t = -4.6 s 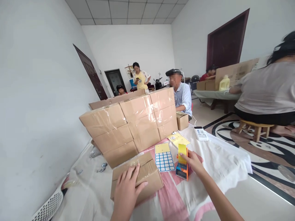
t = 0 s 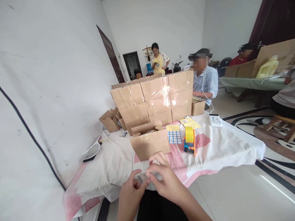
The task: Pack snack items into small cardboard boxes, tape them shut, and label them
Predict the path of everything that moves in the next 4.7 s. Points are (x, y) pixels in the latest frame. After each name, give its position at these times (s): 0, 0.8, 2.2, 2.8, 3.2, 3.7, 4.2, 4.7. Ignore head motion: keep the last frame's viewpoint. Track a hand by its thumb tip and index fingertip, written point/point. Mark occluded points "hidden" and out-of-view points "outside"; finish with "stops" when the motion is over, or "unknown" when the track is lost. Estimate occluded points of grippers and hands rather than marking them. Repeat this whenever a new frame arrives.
strip of clear tape: (143, 169) (161, 129) (154, 133) (154, 135) stops
left hand: (146, 178)/(143, 174) (147, 135)/(151, 133) (153, 147)/(154, 137) (151, 145)/(157, 140) (156, 147)/(157, 140) (157, 147)/(158, 140) stops
right hand: (150, 173)/(149, 178) (165, 130)/(165, 133) (153, 132)/(154, 133) (155, 130)/(158, 127) (156, 129)/(158, 128) (157, 130)/(159, 129) (158, 129)/(159, 128) (160, 127)/(159, 129)

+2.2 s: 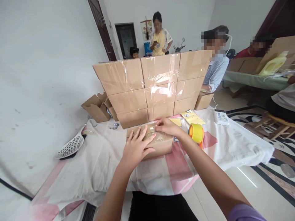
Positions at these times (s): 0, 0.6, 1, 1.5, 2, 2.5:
left hand: (153, 149)/(155, 135) (152, 147)/(159, 140) (158, 150)/(159, 140) (160, 150)/(162, 142) (162, 149)/(162, 142) (162, 151)/(163, 145)
right hand: (154, 129)/(156, 130) (156, 126)/(160, 122) (158, 125)/(160, 124) (159, 126)/(160, 124) (160, 125)/(161, 124) (163, 123)/(162, 125)

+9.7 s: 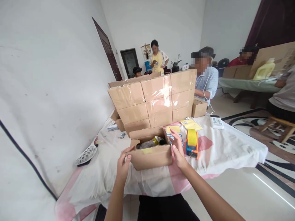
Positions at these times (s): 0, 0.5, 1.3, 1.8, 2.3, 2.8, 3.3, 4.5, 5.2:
small cardboard box: (151, 150) (150, 151) (152, 151) (151, 150) (152, 151) (151, 152) (151, 151) (151, 156) (152, 156)
left hand: (130, 154)/(133, 148) (131, 151)/(124, 144) (153, 149)/(155, 145) (158, 144)/(158, 139) (158, 142)/(161, 144) (157, 143)/(159, 139) (157, 142)/(158, 140) (157, 148)/(155, 147) unknown
right hand: (173, 145)/(170, 135) (163, 143)/(164, 132) (164, 140)/(161, 138) (163, 134)/(160, 134) (158, 142)/(158, 132) (157, 146)/(160, 130) (160, 148)/(160, 139) (157, 145)/(159, 144) (160, 140)/(157, 133)

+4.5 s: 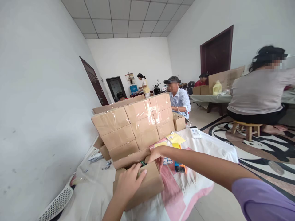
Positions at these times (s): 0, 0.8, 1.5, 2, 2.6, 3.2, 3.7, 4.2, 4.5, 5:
orange and blue tape dispenser with yellow roll: (178, 158) (178, 158) (178, 158) (178, 158) (177, 158) (178, 168) (176, 162) (176, 157) stops
strip of clear tape: hidden hidden hidden hidden hidden (177, 189) (145, 205) (137, 192) (142, 191) (147, 185)
right hand: (144, 166)/(146, 164) (145, 159)/(143, 153) (157, 161)/(153, 155) unknown

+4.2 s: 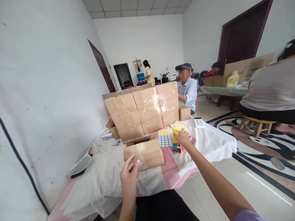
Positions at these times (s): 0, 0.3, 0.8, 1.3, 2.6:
strip of clear tape: (142, 161) (146, 161) (150, 157) (149, 137) (143, 146)
left hand: (139, 159)/(134, 155) (144, 161)/(141, 156) (149, 159)/(143, 153) (137, 146)/(137, 139) (142, 158)/(139, 147)
right hand: (173, 132)/(180, 130) (152, 152)/(153, 144) (153, 155)/(154, 160) (152, 137)/(155, 141) (146, 145)/(146, 138)

